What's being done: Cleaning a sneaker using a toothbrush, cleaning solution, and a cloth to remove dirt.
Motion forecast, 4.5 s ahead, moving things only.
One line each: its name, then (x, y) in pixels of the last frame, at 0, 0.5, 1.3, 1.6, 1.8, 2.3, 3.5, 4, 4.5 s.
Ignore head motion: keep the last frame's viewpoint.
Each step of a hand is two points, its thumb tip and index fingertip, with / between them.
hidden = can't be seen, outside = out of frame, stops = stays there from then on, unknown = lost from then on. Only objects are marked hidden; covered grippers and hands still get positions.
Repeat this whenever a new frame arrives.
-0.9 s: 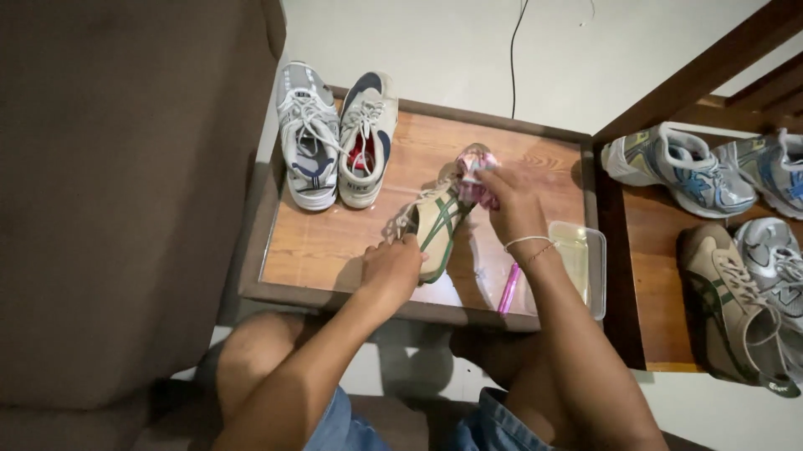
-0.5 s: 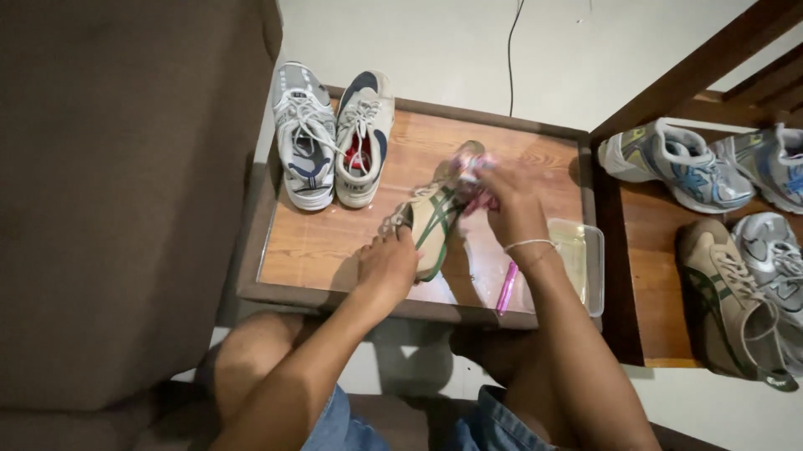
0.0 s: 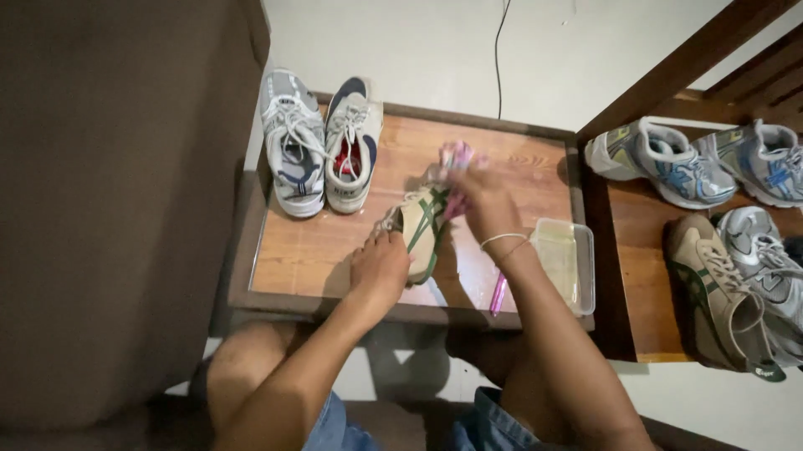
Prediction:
pink and white patterned cloth: (457, 170) (435, 199) (444, 191) (476, 164) (454, 176) (442, 201) (462, 194) (457, 203) (430, 206)
right hand: (467, 203)/(445, 177) (455, 234)/(427, 217) (458, 229)/(431, 214) (491, 196)/(464, 165) (457, 214)/(437, 197) (450, 234)/(438, 218) (470, 209)/(459, 188) (460, 216)/(448, 201) (435, 246)/(420, 226)

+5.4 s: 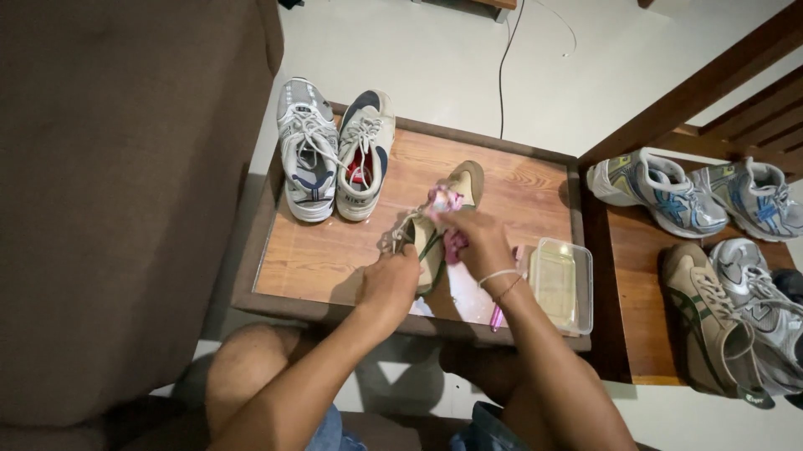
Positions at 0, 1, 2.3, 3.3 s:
pink and white patterned cloth: (447, 215) (426, 232) (435, 220) (440, 217)
right hand: (455, 247)/(438, 215) (442, 264)/(422, 235) (444, 254)/(431, 227) (456, 232)/(443, 220)

